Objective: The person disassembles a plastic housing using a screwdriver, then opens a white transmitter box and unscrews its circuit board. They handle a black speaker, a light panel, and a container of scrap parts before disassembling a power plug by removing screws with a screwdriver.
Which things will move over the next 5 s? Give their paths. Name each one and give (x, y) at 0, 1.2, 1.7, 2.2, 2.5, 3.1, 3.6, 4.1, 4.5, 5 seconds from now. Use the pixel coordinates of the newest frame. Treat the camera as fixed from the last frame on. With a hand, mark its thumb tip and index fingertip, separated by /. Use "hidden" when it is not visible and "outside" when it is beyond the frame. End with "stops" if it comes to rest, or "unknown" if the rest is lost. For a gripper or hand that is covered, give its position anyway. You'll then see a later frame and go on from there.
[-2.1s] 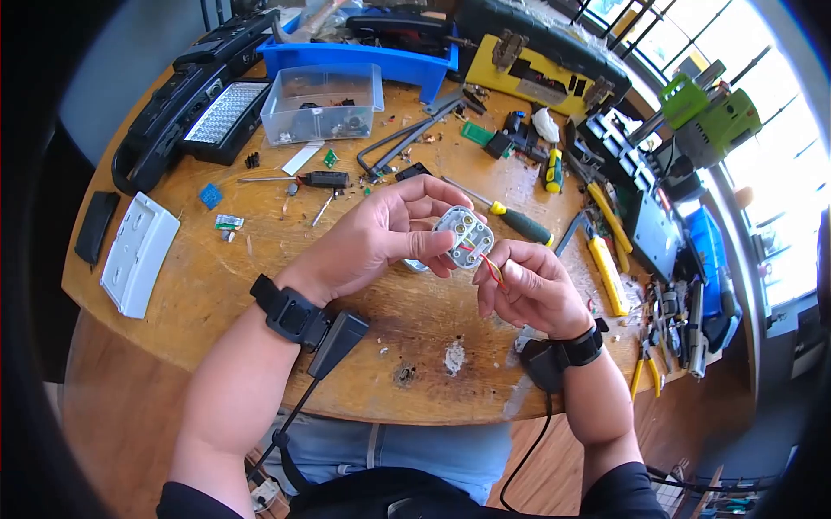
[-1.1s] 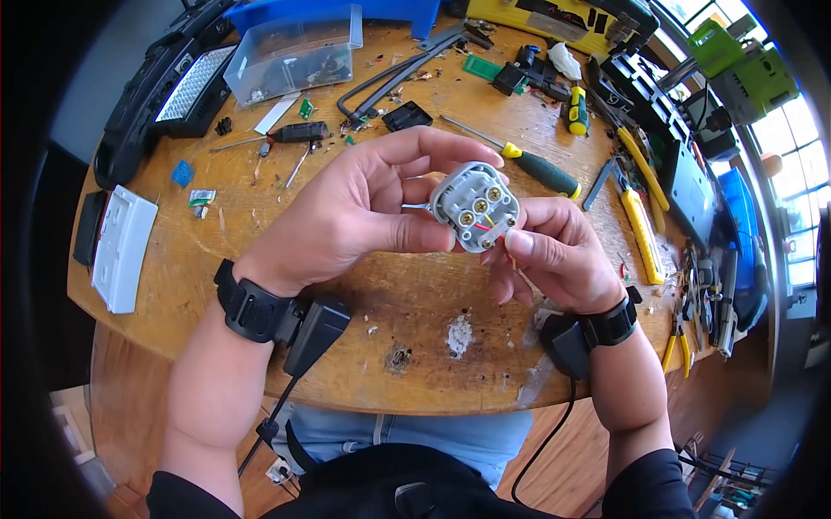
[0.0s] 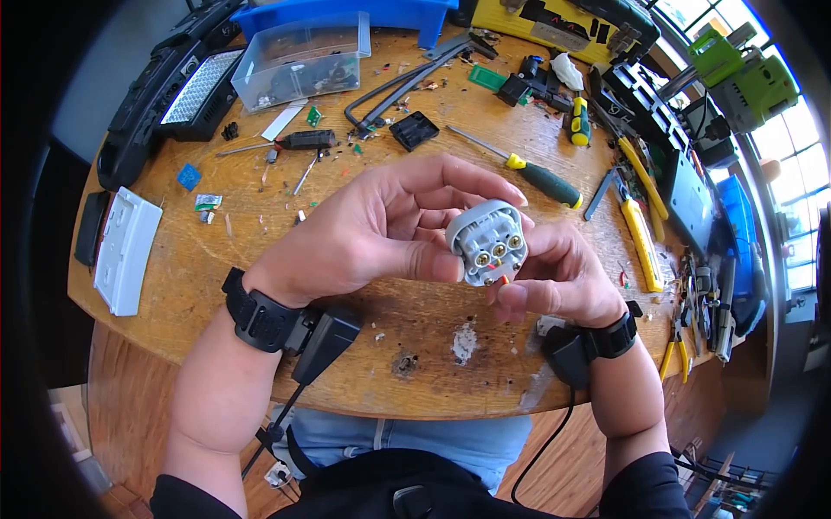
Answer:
open white power plug with red and yellow wires: (488, 244) (492, 250) (493, 251) (493, 249) (510, 215) (538, 260) (541, 269) (540, 269) (542, 264) (526, 224)
left hand: (465, 292)/(504, 184) (470, 290)/(514, 190) (468, 289)/(514, 192) (472, 284)/(513, 192) (459, 174)/(472, 121) unknown
right hand: (507, 294)/(501, 292) (509, 317)/(496, 300) (509, 320)/(495, 301) (512, 320)/(497, 302) (540, 269)/(525, 275) (566, 313)/(551, 313) (570, 327)/(556, 322) (568, 330)/(555, 320) (569, 324)/(565, 314) (553, 281)/(540, 280)

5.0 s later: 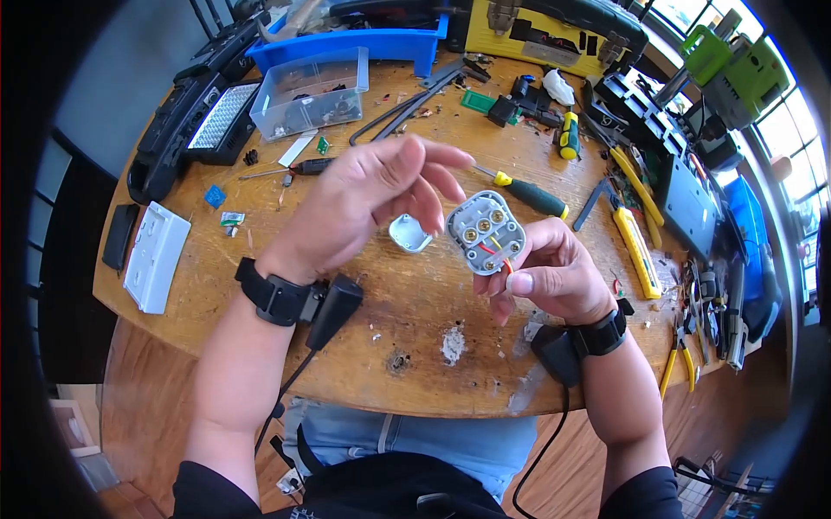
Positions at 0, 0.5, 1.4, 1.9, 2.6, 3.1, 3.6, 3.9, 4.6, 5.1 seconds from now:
open white power plug with red and yellow wires: (487, 232) (472, 227) (461, 242) (462, 234) (457, 209) (455, 210) (453, 211) (454, 216) (461, 223) (460, 225)
left hand: (412, 146)/(462, 163) (436, 231)/(471, 188) (415, 250)/(466, 199) (421, 235)/(463, 193) (414, 202)/(453, 170) (420, 201)/(459, 172) (412, 190)/(458, 174) unknown
right hand: (512, 282)/(502, 282) (495, 279)/(482, 275) (478, 295)/(471, 292) (479, 285)/(468, 284) (479, 278)/(466, 281) (478, 279)/(466, 281) (482, 278)/(461, 285) (480, 284)/(459, 288) (478, 276)/(473, 284) (479, 292)/(463, 284)

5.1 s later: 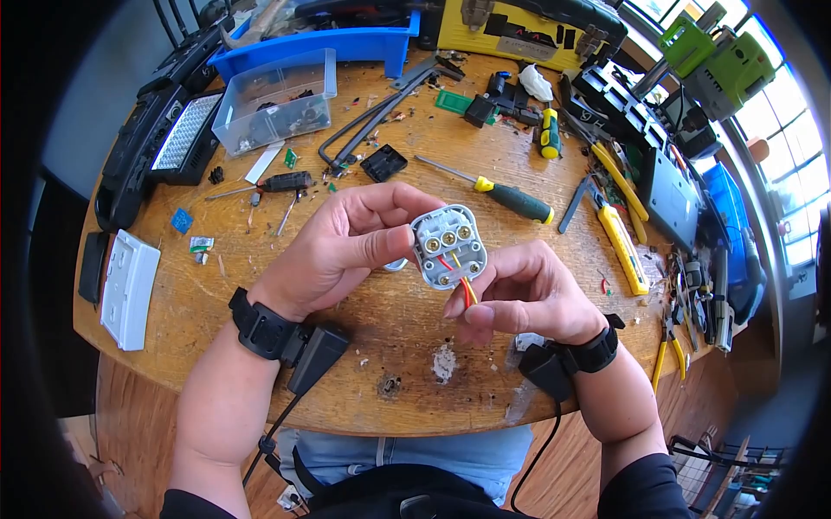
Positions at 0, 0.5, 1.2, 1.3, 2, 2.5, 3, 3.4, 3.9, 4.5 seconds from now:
open white power plug with red and yellow wires: (448, 247) (451, 260) (452, 282) (452, 275) (454, 238) (449, 241) (456, 236) (440, 232) (437, 247) (435, 247)
left hand: (408, 235)/(442, 206) (410, 251)/(441, 218) (413, 283)/(443, 242) (415, 276)/(446, 238) (412, 245)/(439, 212) (425, 260)/(429, 161) (430, 259)/(450, 182) (442, 278)/(460, 185) (448, 301)/(457, 222) (448, 301)/(453, 221)
right hand: (474, 318)/(455, 309) (475, 315)/(446, 306) (471, 323)/(459, 317) (472, 319)/(459, 310) (477, 269)/(471, 224) (488, 264)/(480, 237) (488, 254)/(484, 234) (482, 265)/(476, 239) (483, 260)/(474, 243) (470, 260)/(461, 250)

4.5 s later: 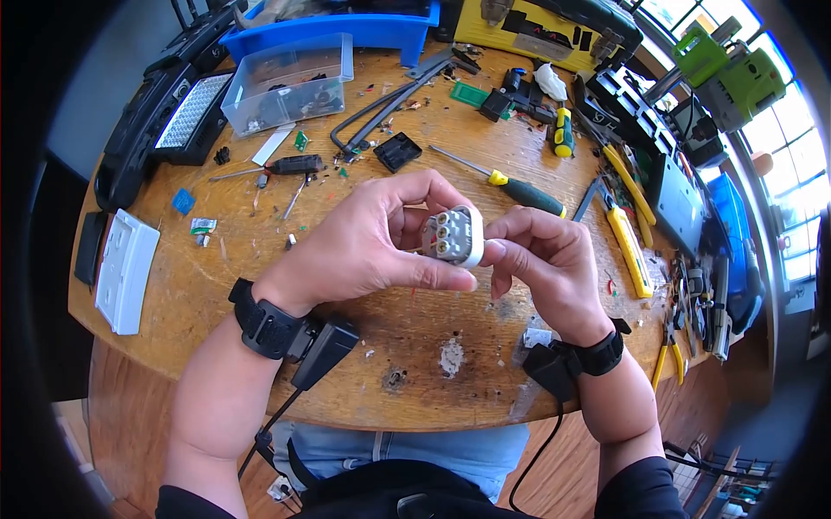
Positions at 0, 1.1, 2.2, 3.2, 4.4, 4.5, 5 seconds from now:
open white power plug with red and yellow wires: (453, 237) (476, 253) (505, 273) (499, 281) (488, 306) stops
left hand: (466, 293)/(473, 211) (451, 317)/(494, 206) (460, 337)/(500, 221) (457, 347)/(490, 243) (449, 367)/(475, 267) (448, 369)/(475, 269) (445, 377)/(476, 273)
right hand: (488, 252)/(479, 242) (515, 262)/(508, 259) (520, 251)/(493, 254) (493, 281)/(475, 275) (476, 299)/(457, 293) (477, 300)/(456, 293) (479, 305)/(455, 295)

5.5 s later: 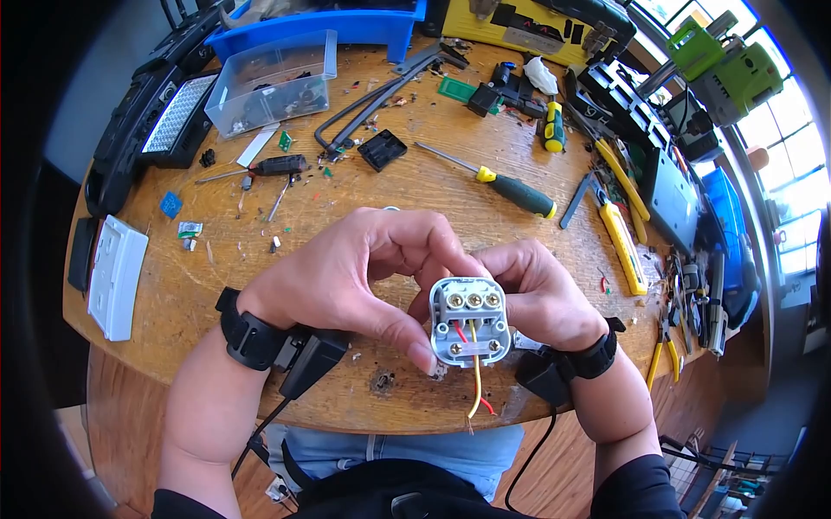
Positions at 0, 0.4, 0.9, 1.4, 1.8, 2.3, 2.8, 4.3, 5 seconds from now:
open white power plug with red and yellow wires: (469, 322) (467, 315) (467, 312) (463, 305) (453, 257) (454, 265) (449, 259) (447, 304) (441, 311)
right hand: (464, 309)/(447, 306) (468, 304)/(455, 305) (470, 305)/(457, 306) (478, 298)/(464, 299) (497, 248)/(479, 215) (472, 307)/(457, 238) (474, 303)/(503, 211) (483, 283)/(468, 260) (472, 298)/(470, 270)

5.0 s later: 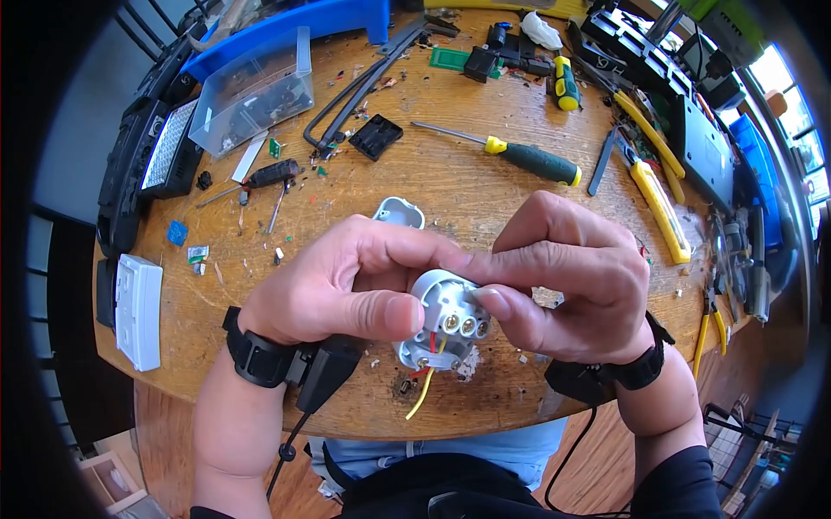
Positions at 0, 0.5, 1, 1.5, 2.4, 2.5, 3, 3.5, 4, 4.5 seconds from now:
open white power plug with red and yellow wires: (440, 320) (445, 322) (446, 323) (426, 257) (439, 287) (441, 290) (447, 298) (447, 302) (432, 294) (430, 291)
left hand: (424, 324)/(474, 283) (426, 346)/(471, 281) (425, 369)/(472, 283) (373, 279)/(450, 190) (408, 342)/(464, 224) (419, 340)/(465, 224) (421, 326)/(471, 237) (406, 322)/(477, 243) (375, 300)/(471, 227) (367, 295)/(464, 223)
right hand: (480, 299)/(473, 266) (482, 294)/(470, 265) (484, 299)/(454, 266) (519, 252)/(503, 214) (478, 296)/(479, 242) (476, 298)/(474, 250) (472, 320)/(482, 260) (468, 331)/(486, 274) (501, 329)/(484, 245) (475, 358)/(474, 219)

